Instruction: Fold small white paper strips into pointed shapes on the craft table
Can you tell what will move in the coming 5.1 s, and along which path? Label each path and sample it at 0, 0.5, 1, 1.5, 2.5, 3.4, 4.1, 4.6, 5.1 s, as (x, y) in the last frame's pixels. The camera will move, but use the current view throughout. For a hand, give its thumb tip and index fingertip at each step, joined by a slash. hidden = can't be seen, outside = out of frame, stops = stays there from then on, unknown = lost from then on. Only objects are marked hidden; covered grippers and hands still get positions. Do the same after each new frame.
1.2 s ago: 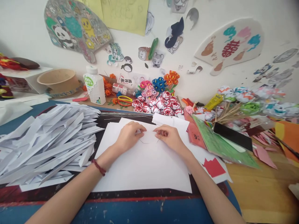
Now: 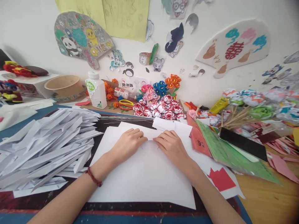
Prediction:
small white paper strip: (150, 141) (151, 142) (151, 143) (151, 142) (150, 142) (150, 149) (153, 146) (156, 141) (151, 142)
left hand: (143, 140)/(146, 141) (145, 142)/(149, 142) (148, 146)/(148, 144) (148, 146)/(145, 146) (146, 141)/(146, 140) (148, 139)/(147, 141) (147, 135)/(147, 135) (149, 143)/(146, 148) (144, 141)/(143, 142)
right hand: (158, 141)/(154, 140) (158, 141)/(153, 141) (157, 143)/(156, 145) (158, 145)/(156, 147) (157, 143)/(154, 141) (155, 147)/(154, 148) (158, 148)/(157, 149) (162, 141)/(159, 140) (160, 146)/(160, 147)

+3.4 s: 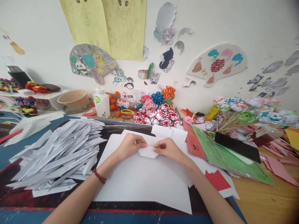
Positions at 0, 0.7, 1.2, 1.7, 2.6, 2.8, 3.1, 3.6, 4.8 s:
small white paper strip: (149, 151) (151, 148) (153, 143) (150, 145) (150, 150) stops
left hand: (147, 143)/(146, 145) (146, 138)/(145, 138) (147, 146)/(145, 150) (143, 144)/(143, 145) (143, 145)/(147, 146) (143, 146)/(147, 147) (144, 147)/(148, 146) (141, 146)/(146, 148) (140, 147)/(139, 151)
right hand: (153, 149)/(152, 150) (155, 150)/(155, 151) (158, 143)/(156, 143) (157, 148)/(158, 150) (157, 148)/(153, 147) (157, 148)/(154, 149) stops

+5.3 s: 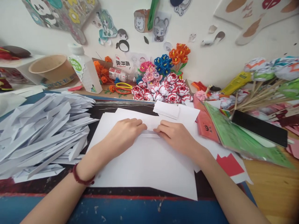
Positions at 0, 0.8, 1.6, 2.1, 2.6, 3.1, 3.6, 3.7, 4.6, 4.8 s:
left hand: (139, 130)/(145, 131) (143, 133)/(145, 132) (144, 134)/(146, 133) (145, 136)/(145, 136) (143, 137)/(143, 141) (141, 141)/(143, 144) (142, 138)/(144, 142) (144, 136)/(143, 141) (155, 139)/(151, 138) (153, 131)/(149, 132)
right hand: (159, 131)/(156, 134) (160, 131)/(157, 133) (157, 135)/(154, 132) (157, 133)/(153, 132) (159, 133)/(156, 136) (159, 135)/(157, 138) (157, 134)/(155, 135) (157, 134)/(155, 135) (156, 136)/(155, 135) (157, 133)/(156, 125)

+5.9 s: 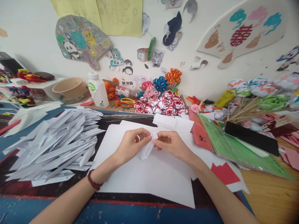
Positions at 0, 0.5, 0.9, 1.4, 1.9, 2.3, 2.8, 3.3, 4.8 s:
small white paper strip: (149, 147) (150, 150) (149, 152) (151, 148) (152, 142) (161, 125) (159, 129) (157, 130) (152, 129)
left hand: (151, 137)/(151, 139) (151, 136)/(151, 139) (151, 137)/(151, 141) (154, 137)/(153, 142) (154, 137)/(152, 142) (158, 126)/(156, 132) (158, 129)/(154, 136) (151, 128)/(150, 134) (144, 132)/(147, 132)
right hand: (154, 142)/(158, 146) (154, 142)/(157, 147) (154, 143)/(156, 148) (156, 139)/(159, 144) (158, 134)/(160, 139) (163, 117)/(161, 120) (165, 119)/(164, 122) (164, 124)/(161, 125) (158, 131)/(155, 132)

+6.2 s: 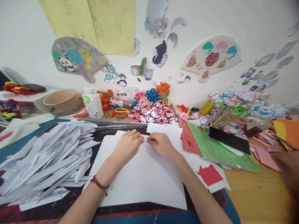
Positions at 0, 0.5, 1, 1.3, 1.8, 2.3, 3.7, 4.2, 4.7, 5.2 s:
small white paper strip: (145, 139) (146, 140) (146, 137) (146, 138) (129, 120) (77, 112) hidden hidden hidden hidden
small white paper rectangle: hidden hidden hidden (157, 129) (157, 129) (157, 129) (157, 129) (157, 127) (148, 119) (151, 120)
left hand: (143, 141)/(140, 143) (143, 141)/(140, 144) (143, 138)/(140, 140) (141, 138)/(140, 140) (122, 125)/(121, 124) (73, 123)/(66, 122) (154, 130)/(154, 131) (152, 129)/(154, 130) (140, 124)/(142, 125) (144, 127)/(146, 127)
right hand: (149, 140)/(148, 142) (150, 139)/(150, 142) (153, 137)/(153, 140) (152, 138)/(152, 141) (161, 129)/(160, 131) (161, 131)/(159, 130) unknown

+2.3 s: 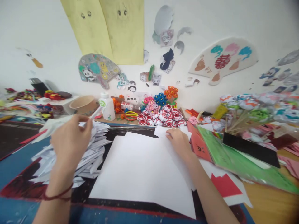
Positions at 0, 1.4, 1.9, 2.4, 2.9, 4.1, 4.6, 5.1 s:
small white paper rectangle: (162, 132) (162, 132) (165, 130) (155, 122) (158, 123) (156, 130) (162, 127) (159, 128)
left hand: (92, 122)/(87, 122) (161, 133)/(161, 134) (159, 132)/(161, 133) (147, 126)/(150, 128) (151, 129)/(153, 130) unknown

